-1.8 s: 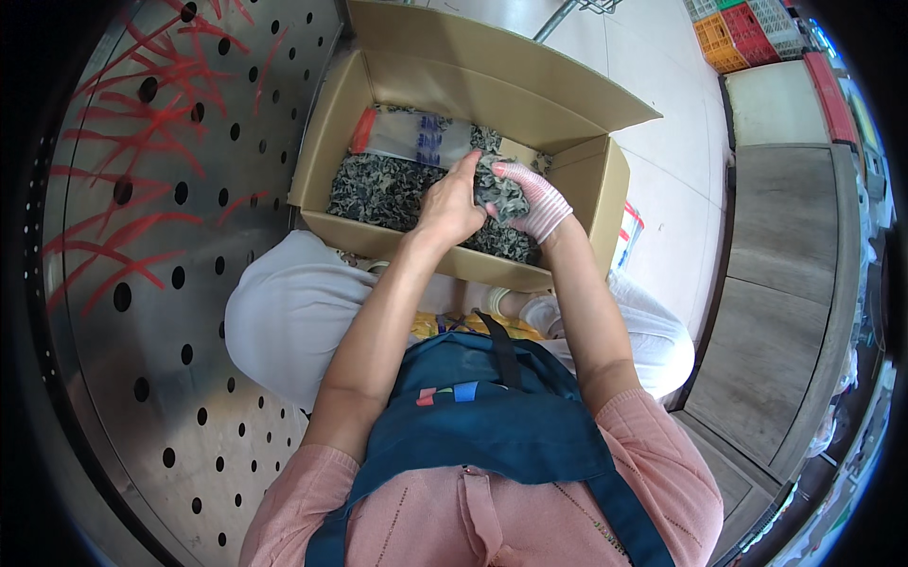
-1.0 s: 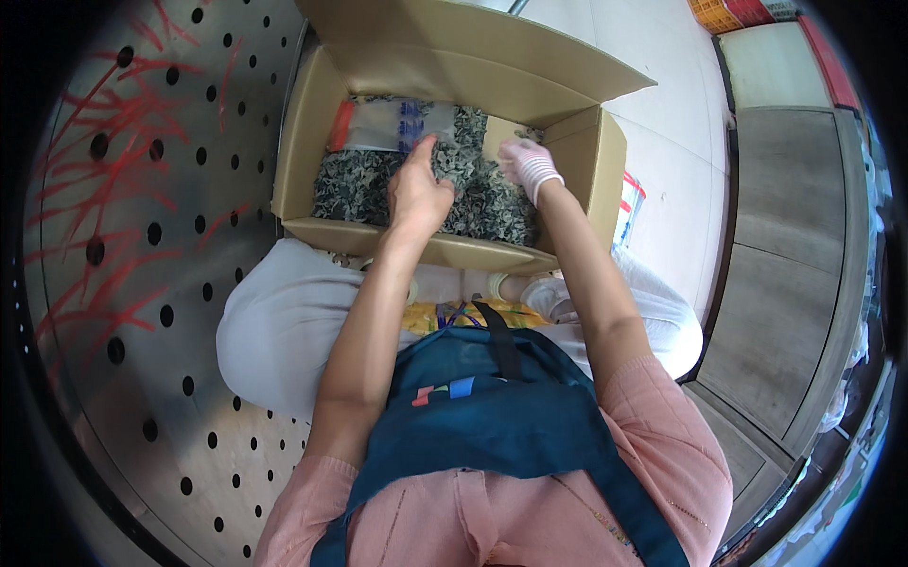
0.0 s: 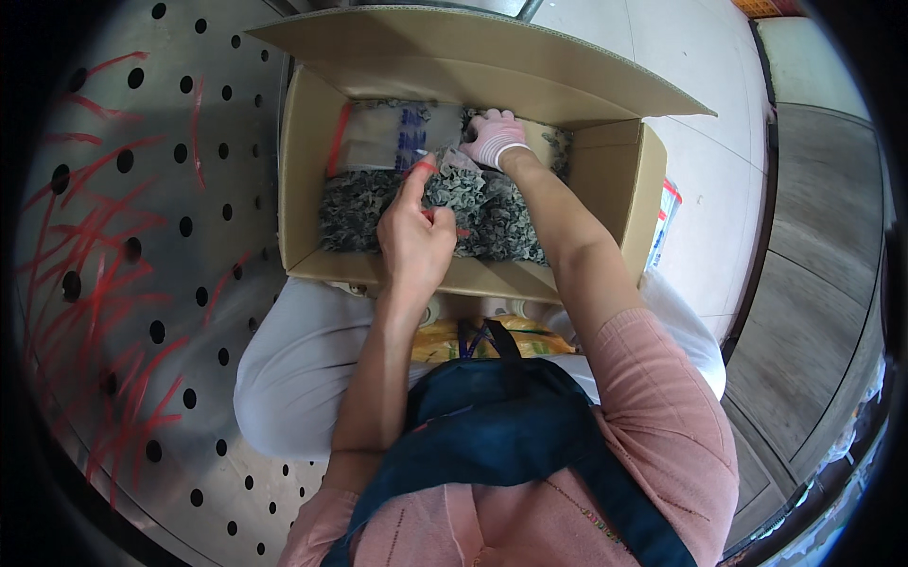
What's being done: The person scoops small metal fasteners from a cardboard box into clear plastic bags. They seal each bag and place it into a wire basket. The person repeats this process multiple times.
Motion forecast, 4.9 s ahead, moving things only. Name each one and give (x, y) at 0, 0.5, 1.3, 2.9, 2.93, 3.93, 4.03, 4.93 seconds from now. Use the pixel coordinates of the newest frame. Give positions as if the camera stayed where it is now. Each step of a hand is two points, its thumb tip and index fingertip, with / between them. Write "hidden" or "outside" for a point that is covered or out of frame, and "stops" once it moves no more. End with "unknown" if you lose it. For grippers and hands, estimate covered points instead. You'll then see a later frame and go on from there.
clear plastic bag: (454, 193) (445, 195) (458, 205) (479, 208) (481, 208) (476, 203) (479, 204) (472, 198)
left hand: (436, 211)/(427, 163) (431, 213)/(420, 158) (444, 226)/(431, 175) (483, 234)/(462, 169) (483, 234)/(463, 169) (467, 237)/(450, 177) (468, 237)/(451, 179) (460, 223)/(442, 169)
right hand: (463, 153)/(476, 121) (452, 226)/(463, 180) (489, 250)/(496, 217) (485, 188)/(486, 168) (488, 189)/(487, 169) (521, 161)/(545, 128) (519, 157)/(546, 130) (513, 250)/(523, 232)

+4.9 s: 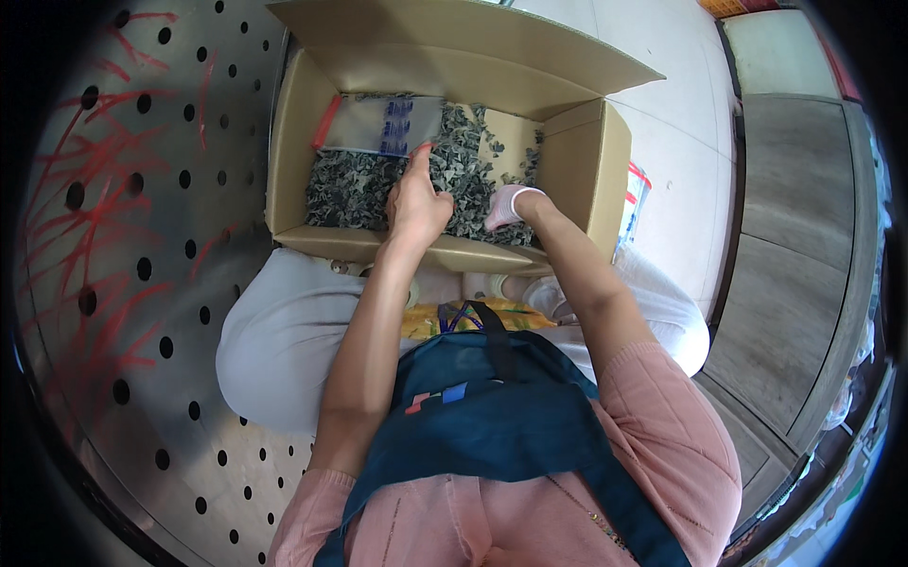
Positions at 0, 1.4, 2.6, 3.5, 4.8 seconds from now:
clear plastic bag: (451, 170) (450, 170) (453, 178) (472, 165) (510, 112)
left hand: (440, 193)/(423, 145) (449, 195)/(430, 142) (445, 196)/(430, 147) (463, 196)/(450, 136) (497, 114)/outside
right hand: (490, 230)/(499, 216) (458, 161)/(447, 138) (491, 229)/(490, 214) (486, 140)/(494, 144) (558, 181)/(499, 124)

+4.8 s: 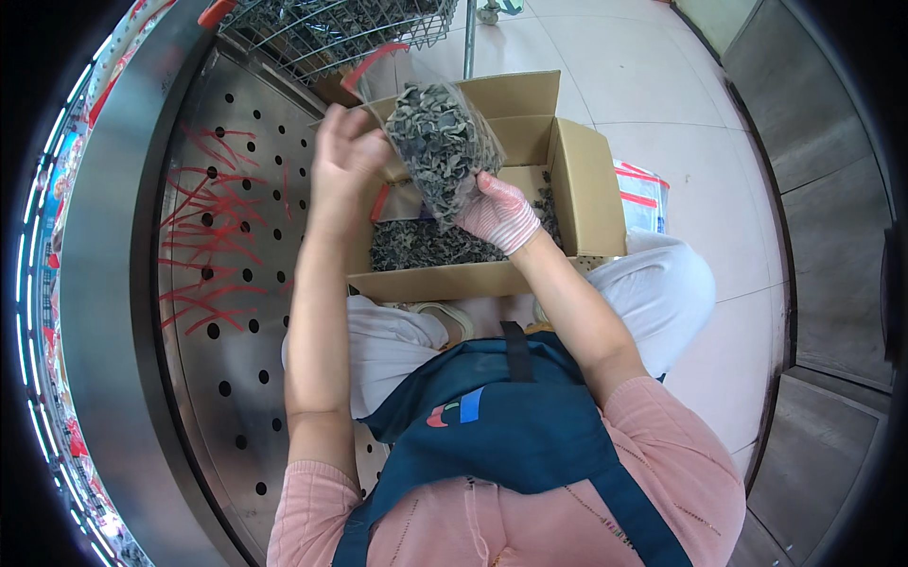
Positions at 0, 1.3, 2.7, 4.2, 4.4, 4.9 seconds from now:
clear plastic bag: (440, 145) (461, 209) (463, 226) (467, 229) (466, 232) (475, 247)
red adhesive backing strip: (369, 61) (455, 153) (446, 165) (448, 163) (446, 166) (443, 168)
left hand: (380, 139)/(339, 106) (473, 236)/(454, 187) (456, 217)/(447, 184) (415, 183)/(428, 181) (407, 184)/(422, 186) (481, 174)/(479, 168)
right hand: (484, 173)/(446, 157) (481, 241)/(472, 199) (486, 179)/(475, 175) (494, 176)/(483, 172) (495, 177)/(485, 172) (481, 183)/(480, 172)

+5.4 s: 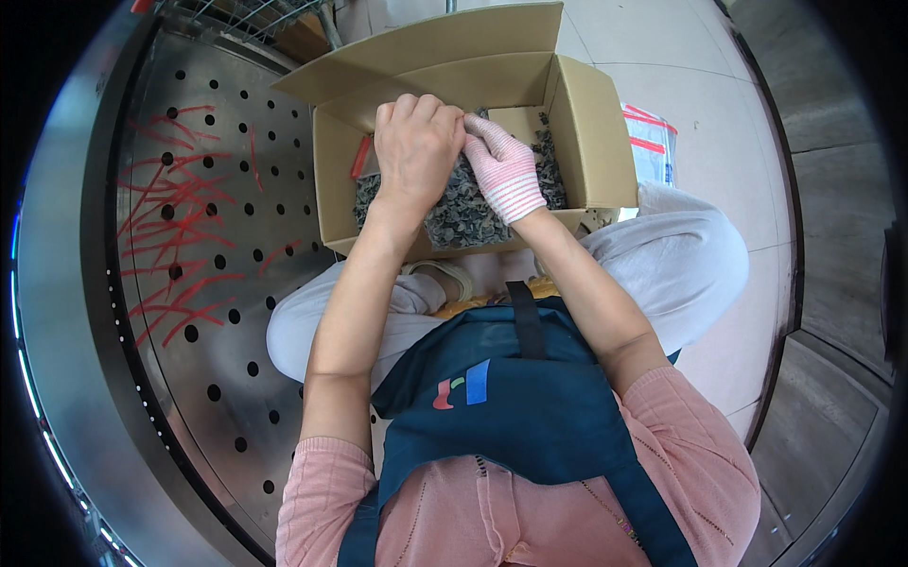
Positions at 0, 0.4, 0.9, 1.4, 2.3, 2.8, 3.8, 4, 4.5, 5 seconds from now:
clear plastic bag: (464, 203) (451, 187) (471, 186) (475, 184) (473, 185) (473, 189) stops
red adhesive backing strip: (421, 118) (418, 121) (278, 209) (181, 328) hidden hidden hidden hidden hidden hidden
left hand: (459, 119)/(458, 112) (394, 103)/(401, 104) (237, 232)/(239, 224) (201, 317)/(187, 315) (442, 143)/(445, 138) (426, 143)/(434, 139) (413, 154)/(420, 154) (414, 155)/(421, 155) (410, 150)/(415, 152) (432, 151)/(434, 158)
right hand: (465, 137)/(464, 120) (471, 134)/(462, 119) (491, 125)/(488, 109) (498, 122)/(495, 108) (499, 124)/(493, 114) (500, 128)/(493, 127) (514, 129)/(511, 131) (499, 135)/(503, 131) (498, 134)/(490, 131) (482, 138)/(481, 135)

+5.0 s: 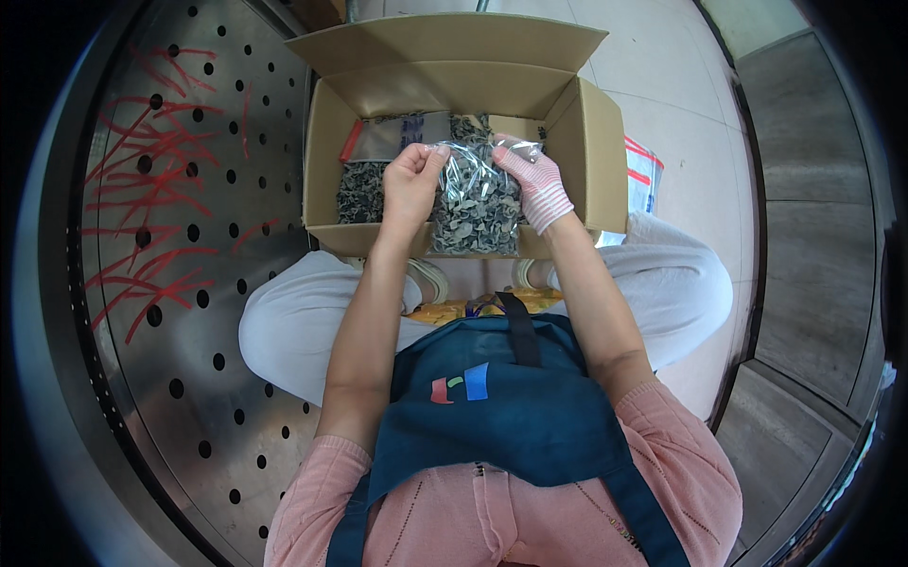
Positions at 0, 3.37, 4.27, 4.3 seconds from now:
clear plastic bag: hidden (426, 132) (473, 159) (472, 159)
left hand: (445, 148)/(445, 155) (402, 116)/(403, 111) (420, 118)/(428, 122) (420, 118)/(427, 122)

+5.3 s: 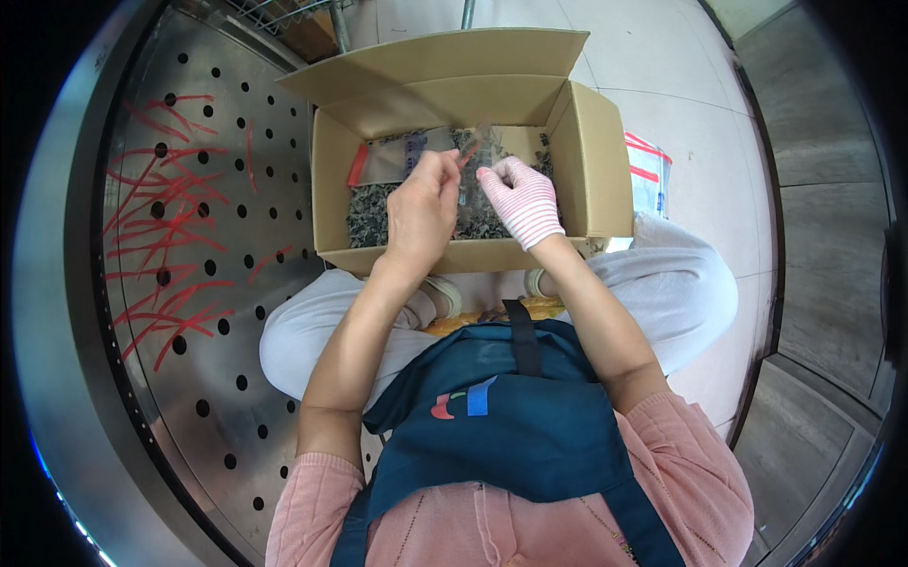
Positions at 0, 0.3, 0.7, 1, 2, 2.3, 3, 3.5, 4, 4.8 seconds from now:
clear plastic bag: (477, 170) (475, 165) (458, 166) (445, 178) (432, 168) (435, 169) (441, 173) (440, 176) (440, 179) (450, 177)
handful of small dark pieces: hidden hidden hidden hidden hidden hidden (534, 226) (533, 228) (533, 221) (471, 180)
left hand: (454, 175)/(456, 167) (457, 186)/(468, 175) (449, 189)/(447, 171) (406, 182)/(418, 164) (413, 189)/(421, 157) (414, 189)/(422, 157) (417, 188)/(423, 158) (420, 193)/(425, 162) (421, 192)/(424, 163) (445, 193)/(440, 158)
right hand: (480, 174)/(492, 181) (478, 179)/(492, 182) (467, 194)/(483, 194) (476, 202)/(482, 188) (521, 159)/(536, 136) (515, 186)/(537, 179) (511, 240)/(528, 207) (517, 242)/(528, 211) (524, 229)/(527, 209) (453, 145)/(452, 152)

